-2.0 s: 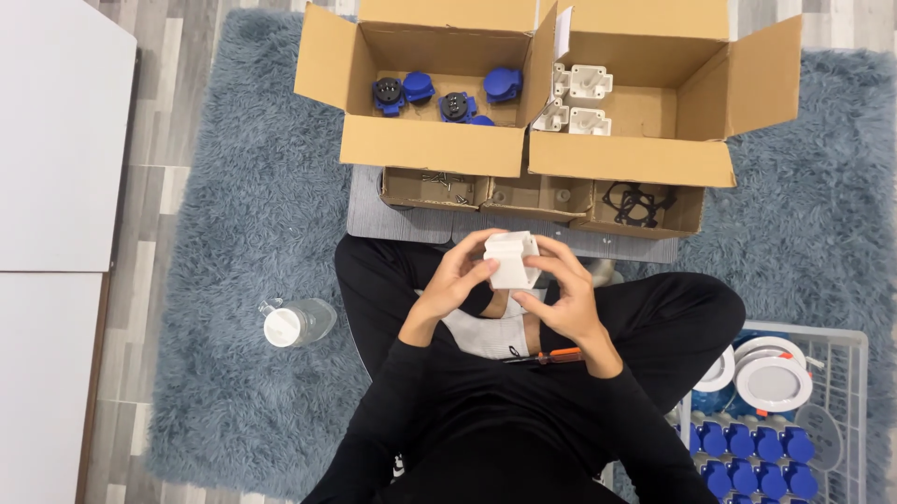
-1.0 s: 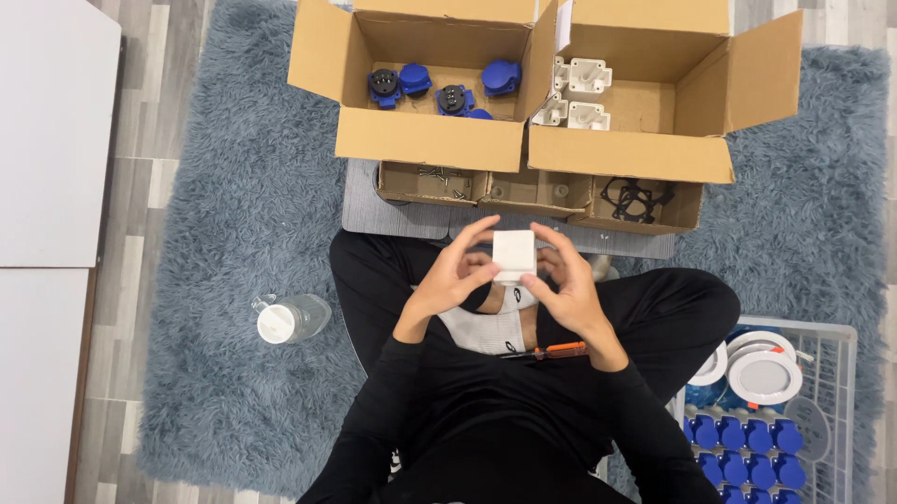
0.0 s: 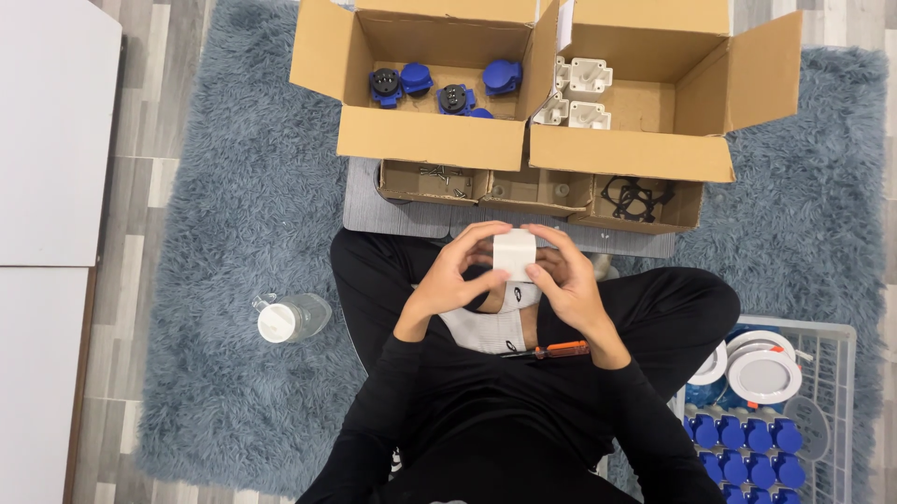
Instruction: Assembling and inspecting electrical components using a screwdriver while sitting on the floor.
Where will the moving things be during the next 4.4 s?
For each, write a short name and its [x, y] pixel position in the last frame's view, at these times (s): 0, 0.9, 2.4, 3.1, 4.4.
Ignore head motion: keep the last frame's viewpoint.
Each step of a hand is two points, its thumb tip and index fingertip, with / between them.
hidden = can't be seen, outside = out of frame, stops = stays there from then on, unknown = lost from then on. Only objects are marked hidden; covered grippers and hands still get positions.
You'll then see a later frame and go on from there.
right hand: [527, 266]/[529, 225] [517, 280]/[527, 232] stops

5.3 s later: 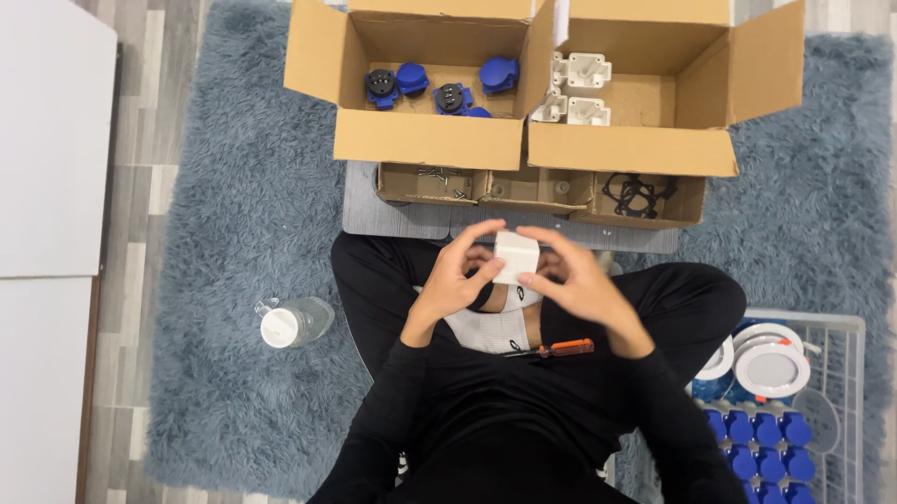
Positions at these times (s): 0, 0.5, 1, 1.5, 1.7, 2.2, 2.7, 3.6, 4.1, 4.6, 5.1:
white plastic socket housing: [516, 258] [644, 64] [628, 67] stops
white socket with blue cap: [800, 494] [800, 494] [800, 494] [800, 494] [800, 494] [800, 494] [786, 273] [791, 430] [861, 463] [526, 259] [490, 194]
left hand: [501, 262]/[501, 221] [487, 246]/[483, 227] [485, 249]/[483, 230] [486, 267]/[484, 268] [492, 264]/[488, 258] [501, 282]/[493, 263] [442, 213]/[429, 200] [510, 270]/[501, 269] [533, 302]/[529, 290] [515, 289]/[514, 249] [487, 213]/[476, 179]
right hand: [523, 280]/[521, 230] [639, 75]/[678, 36] [626, 70]/[676, 42] [841, 305]/[877, 299] [819, 431]/[861, 432] [757, 492]/outside [797, 279]/[819, 270] [775, 418]/[797, 426] [880, 472]/[869, 486] [542, 273]/[543, 249] [595, 202]/[600, 191]

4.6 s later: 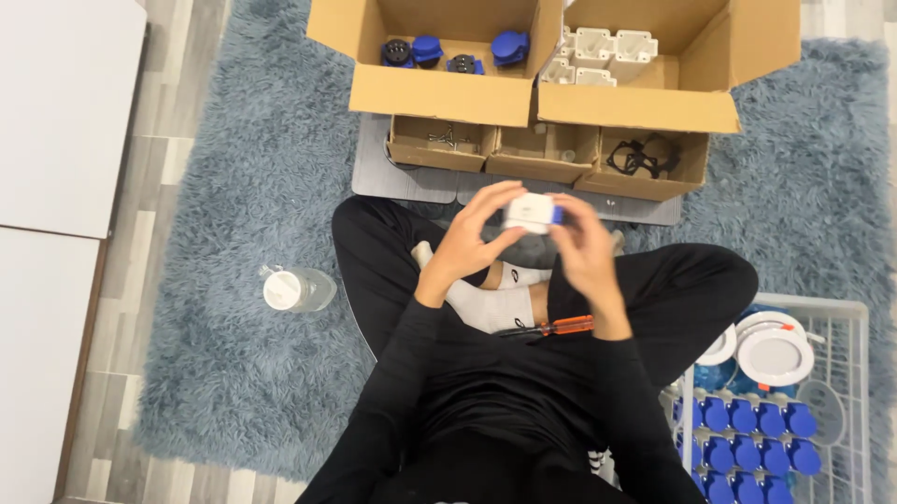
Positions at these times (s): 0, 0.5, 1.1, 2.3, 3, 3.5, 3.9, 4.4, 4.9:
white socket with blue cap: [534, 213] [500, 159] [511, 176] [515, 189] stops
left hand: [525, 232]/[526, 192] [500, 170]/[490, 138] [501, 172]/[513, 155] [509, 182]/[520, 170] [506, 186]/[518, 175] [508, 185]/[521, 174] [518, 192]/[512, 167] [514, 187]/[511, 170] [505, 186]/[512, 175]
right hand: [549, 225]/[551, 202] [597, 167]/[602, 156] [576, 189]/[580, 179] [498, 202]/[519, 166] stops

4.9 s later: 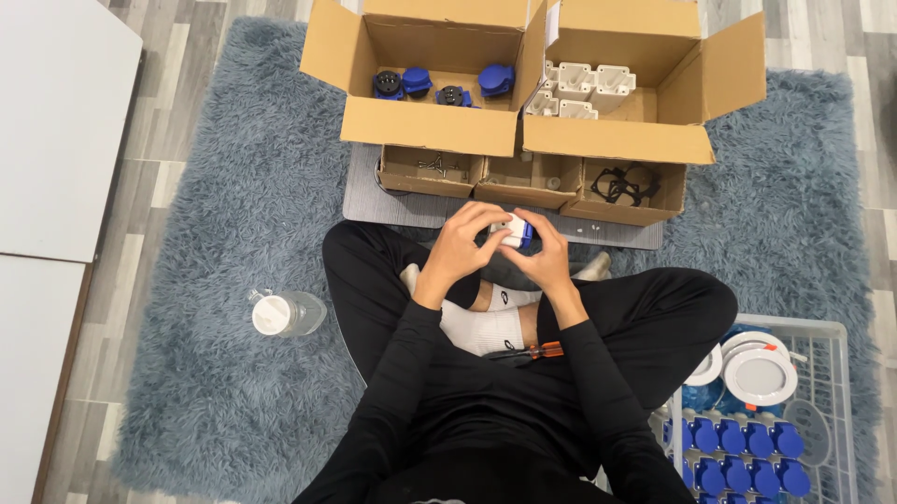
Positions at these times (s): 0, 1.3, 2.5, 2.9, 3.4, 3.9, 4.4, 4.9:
white socket with blue cap: [512, 231] [513, 231] [507, 231] [509, 230] [502, 224] [496, 224] stops
orange-handled screwdriver: [538, 351] [538, 351] [538, 351] [536, 353] [541, 359] [594, 279] [596, 261] [595, 260]
left hand: [504, 229]/[511, 219] [514, 230]/[510, 218] [519, 242]/[523, 221] [521, 243]/[522, 222] [514, 239]/[514, 217] [507, 241]/[509, 217] stops
right hand: [497, 245]/[516, 212] [495, 244]/[515, 211] [535, 352]/[537, 347] [543, 362]/[542, 348] [552, 364]/[548, 356] [627, 285]/[627, 273] [632, 265]/[627, 258] [631, 262]/[626, 256]

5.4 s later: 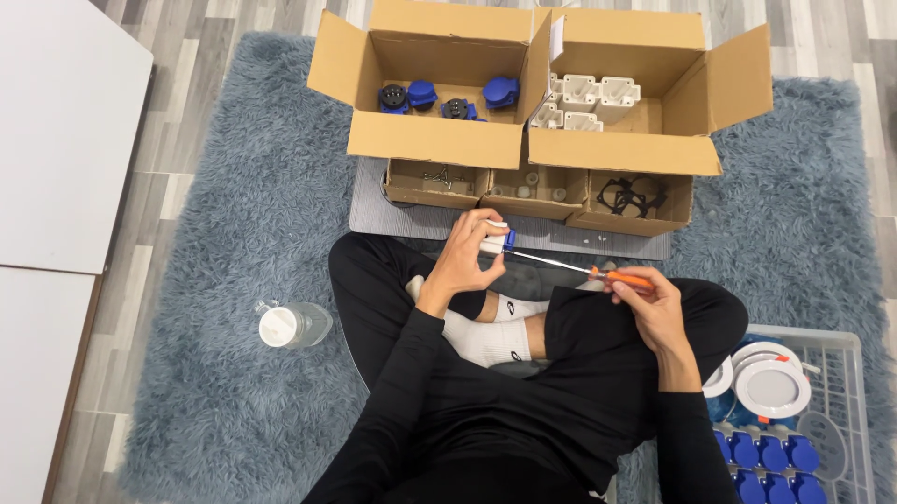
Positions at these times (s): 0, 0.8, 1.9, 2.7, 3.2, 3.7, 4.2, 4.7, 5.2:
left hand: [504, 257]/[506, 234] [498, 257]/[505, 234] [508, 250]/[507, 231] [470, 209]/[466, 209] [498, 255]/[506, 215] [492, 256]/[507, 241] [513, 255]/[504, 246] [505, 249]/[508, 240] [499, 254]/[507, 241]
right hand: [614, 284]/[619, 267] [614, 278]/[618, 266] [636, 277]/[632, 271] [641, 279]/[637, 268] [642, 272]/[635, 258] [641, 273]/[632, 263] [634, 274]/[626, 266] [631, 269]/[618, 263] [620, 279]/[615, 264]

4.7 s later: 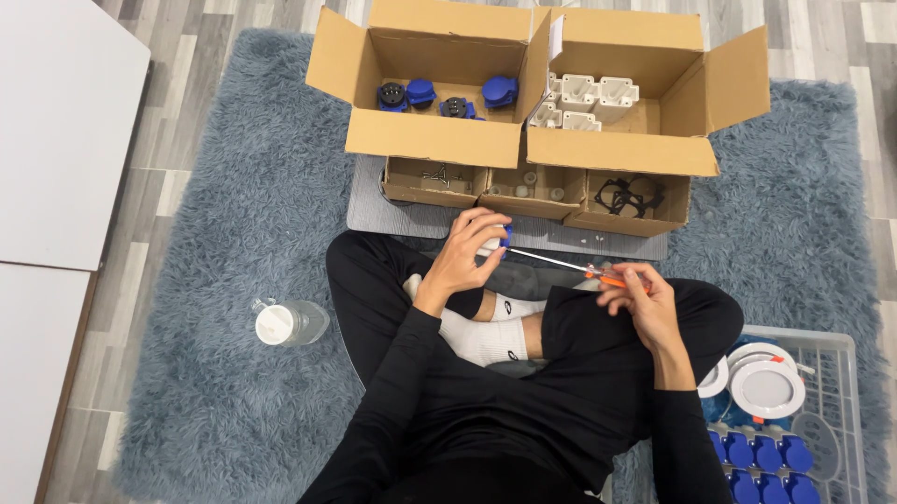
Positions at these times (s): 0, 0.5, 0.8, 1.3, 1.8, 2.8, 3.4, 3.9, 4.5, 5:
orange-handled screwdriver: [591, 272] [589, 271] [587, 274] [587, 273] [588, 275] [594, 268] [596, 268] stops
left hand: [504, 248]/[507, 240] [498, 254]/[506, 240] [497, 254]/[506, 240] [497, 253]/[505, 240] [497, 255]/[504, 239] [500, 256]/[504, 239] [501, 254]/[510, 229] [505, 254]/[510, 231] [509, 237]/[513, 235] [476, 213]/[472, 213]

